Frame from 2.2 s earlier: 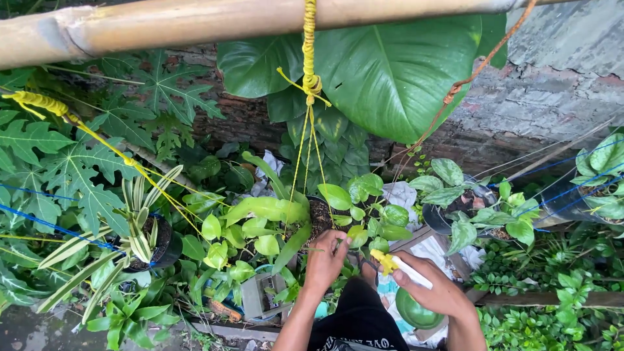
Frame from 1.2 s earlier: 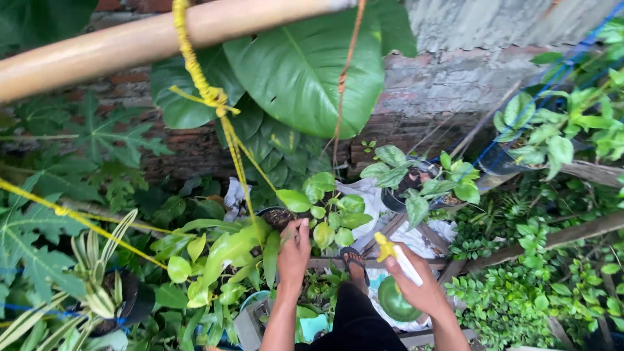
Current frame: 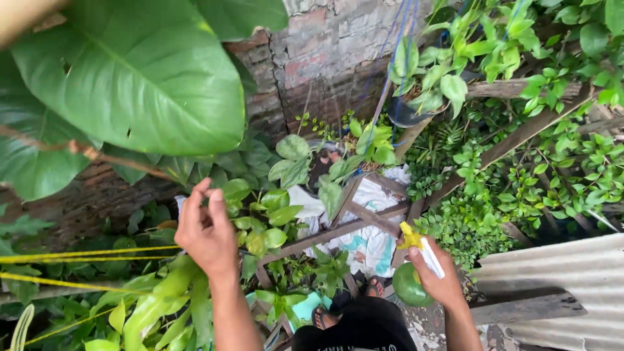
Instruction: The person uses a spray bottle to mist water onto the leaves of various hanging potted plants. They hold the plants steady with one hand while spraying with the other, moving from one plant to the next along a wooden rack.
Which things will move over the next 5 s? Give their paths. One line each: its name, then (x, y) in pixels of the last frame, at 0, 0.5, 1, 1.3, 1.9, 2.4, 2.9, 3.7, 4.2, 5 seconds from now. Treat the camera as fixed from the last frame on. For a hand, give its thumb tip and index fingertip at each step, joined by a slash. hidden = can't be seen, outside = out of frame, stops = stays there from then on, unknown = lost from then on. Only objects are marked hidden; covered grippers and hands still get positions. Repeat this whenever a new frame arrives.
green spray bottle with yellow nozzle: (414, 273) (435, 234) (432, 213) (410, 196) (390, 212) (389, 212) (392, 220) (379, 222) (392, 223) (411, 204)
hanging glossy green pothos with orange rope: (252, 222) (257, 206) (263, 205) (266, 184) (260, 200) stops
left hand: (216, 193)/(211, 183) (198, 178)/(202, 174) (193, 178)/(195, 171) (207, 182)/(178, 181) (302, 181)/(278, 176) (304, 176)/(310, 183) (310, 179)/(303, 177) (297, 177)/(283, 169) (301, 179)/(296, 180) (312, 185)/(301, 178)
right hand: (412, 251)/(408, 252) (424, 219)/(414, 217) (420, 198)/(401, 194) (397, 188)/(385, 176) (378, 202)/(362, 197) (378, 201)/(367, 196) (378, 204)/(363, 198) (364, 192)/(355, 209) (373, 198)/(370, 208) (404, 177)/(393, 185)

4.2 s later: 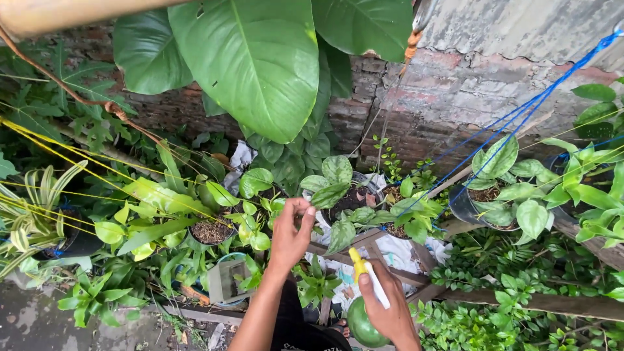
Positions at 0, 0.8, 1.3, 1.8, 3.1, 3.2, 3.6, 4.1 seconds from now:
green spray bottle with yellow nozzle: (367, 306) (399, 300) (394, 299) (393, 300) (390, 296) (389, 300) (401, 294) (394, 303)
left hand: (312, 211)/(310, 208) (320, 221)/(315, 208) (341, 207)/(347, 203) (352, 225)/(346, 216) (353, 215)/(351, 209) (348, 217)/(355, 222) (354, 217)/(341, 204) (348, 206)/(342, 210)
right hand: (363, 272)/(359, 276) (408, 273)/(397, 270) (404, 271)/(383, 273) (401, 271)/(382, 266) (396, 269)/(376, 267) (401, 275)/(380, 278) (421, 273)/(408, 265) (403, 284)/(389, 269)

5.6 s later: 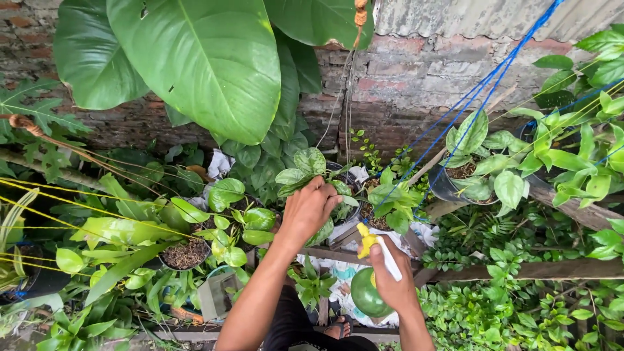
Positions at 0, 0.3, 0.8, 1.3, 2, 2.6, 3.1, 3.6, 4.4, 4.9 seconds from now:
green spray bottle with yellow nozzle: (371, 280) (371, 277) (370, 281) (375, 288) (391, 284) (387, 292) (384, 301) (396, 305) (410, 283) (403, 249)
hanging mottled-leaf plant in pot with grey wires: (322, 187) (322, 186) (324, 192) (325, 194) (341, 199) (325, 208) (317, 199) (325, 197) (342, 204) (326, 201)
left hand: (342, 198)/(332, 201) (338, 197)/(329, 200) (335, 214)/(334, 208) (314, 219)/(332, 219) (376, 234)/(371, 230) (391, 219)/(379, 183) (360, 209)/(362, 194) (351, 211)/(365, 197) (307, 215)/(282, 191) (292, 171)/(285, 165)
right hand: (378, 247)/(361, 245) (381, 249)/(368, 246) (372, 261)/(361, 247) (379, 266)/(368, 254) (414, 261)/(403, 249) (406, 270)/(393, 265) (402, 269)/(379, 265) (420, 279)/(393, 275) (408, 248)/(395, 248) (389, 199)/(378, 204)

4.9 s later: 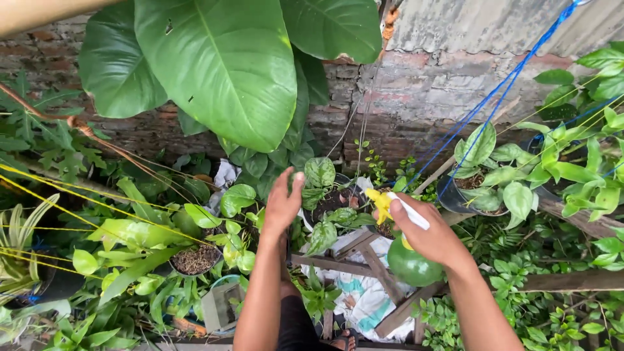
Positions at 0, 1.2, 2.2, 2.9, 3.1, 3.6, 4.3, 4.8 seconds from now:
green spray bottle with yellow nozzle: (410, 249) (396, 242) (432, 329) (422, 305) (417, 314) (423, 324) outside (508, 319)
small hanging green plant with blue rope: (400, 200) (400, 200) (400, 213) (388, 209) stops
left hand: (301, 174)/(294, 169) (283, 150)/(310, 156) (393, 234)/(394, 237) (374, 211)/(370, 213) (380, 224)/(365, 217) (375, 222)/(366, 213) (377, 232)/(370, 211) (392, 243)/(381, 222)
right hand: (397, 199)/(385, 206) (375, 195)/(367, 208) (446, 303)/(436, 292) (433, 282)/(423, 279) (433, 279)/(405, 284) (446, 288)/(412, 295) (509, 337)/(467, 313) (534, 297)/(499, 278)

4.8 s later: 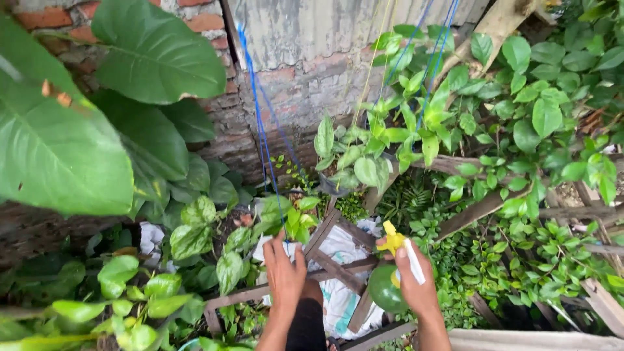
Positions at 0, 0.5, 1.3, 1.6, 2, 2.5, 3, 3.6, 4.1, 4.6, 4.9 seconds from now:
green spray bottle with yellow nozzle: (392, 276) (388, 244) (380, 229) (382, 232) (393, 253) (390, 256) (388, 245) (389, 254) (394, 263) (396, 264) (401, 251)
small hanging green plant with blue rope: (289, 218) (286, 205) stops
hanging silvery-leaf plant in black pot with yellow string: (346, 166) (346, 166) (347, 161) (346, 164) (345, 162) (356, 169) (353, 165) (349, 152) (348, 158) (349, 168) (355, 165)
left hand: (297, 247)/(282, 232) (340, 172)/(328, 152) (332, 166)/(338, 161) (324, 165)/(330, 160) (334, 167)/(324, 158) (343, 181)/(341, 175) (338, 181)/(338, 178) (338, 169)/(338, 165) (333, 175)/(335, 166) (333, 182)/(331, 169) (333, 151)/(324, 136)
right hand: (401, 249)/(381, 243) (387, 216)/(371, 218) (388, 207)/(370, 205) (393, 208)/(370, 214) (399, 225)/(388, 240) (398, 223)/(397, 223) (399, 217)/(384, 229) (399, 227)/(391, 242) (409, 229)/(379, 241) (404, 234)/(379, 232) (404, 217)/(386, 219)

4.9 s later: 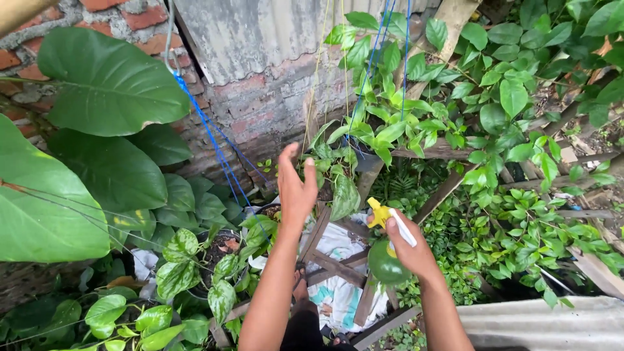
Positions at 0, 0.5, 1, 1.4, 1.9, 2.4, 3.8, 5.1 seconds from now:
green spray bottle with yellow nozzle: (388, 251) (397, 222) (401, 214) (409, 222) (440, 233) (445, 224) (441, 210) (438, 210)
hanging silvery-leaf plant in black pot with yellow string: (330, 175) (338, 169) (339, 162) (338, 168) (344, 161) stops
left hand: (308, 161)/(297, 146) (321, 168)/(329, 143) (335, 154)/(335, 148) (338, 146)/(338, 143) (326, 143)/(329, 142) (347, 151)/(355, 137) (387, 145)/(394, 132) (348, 119)/(357, 111)
right hand: (387, 217)/(371, 220) (389, 191)/(379, 197) (371, 191)/(369, 191) (396, 185)/(386, 193) (437, 189)/(425, 201) (450, 181)/(434, 185) (447, 168)/(429, 176) (433, 164)/(421, 182)

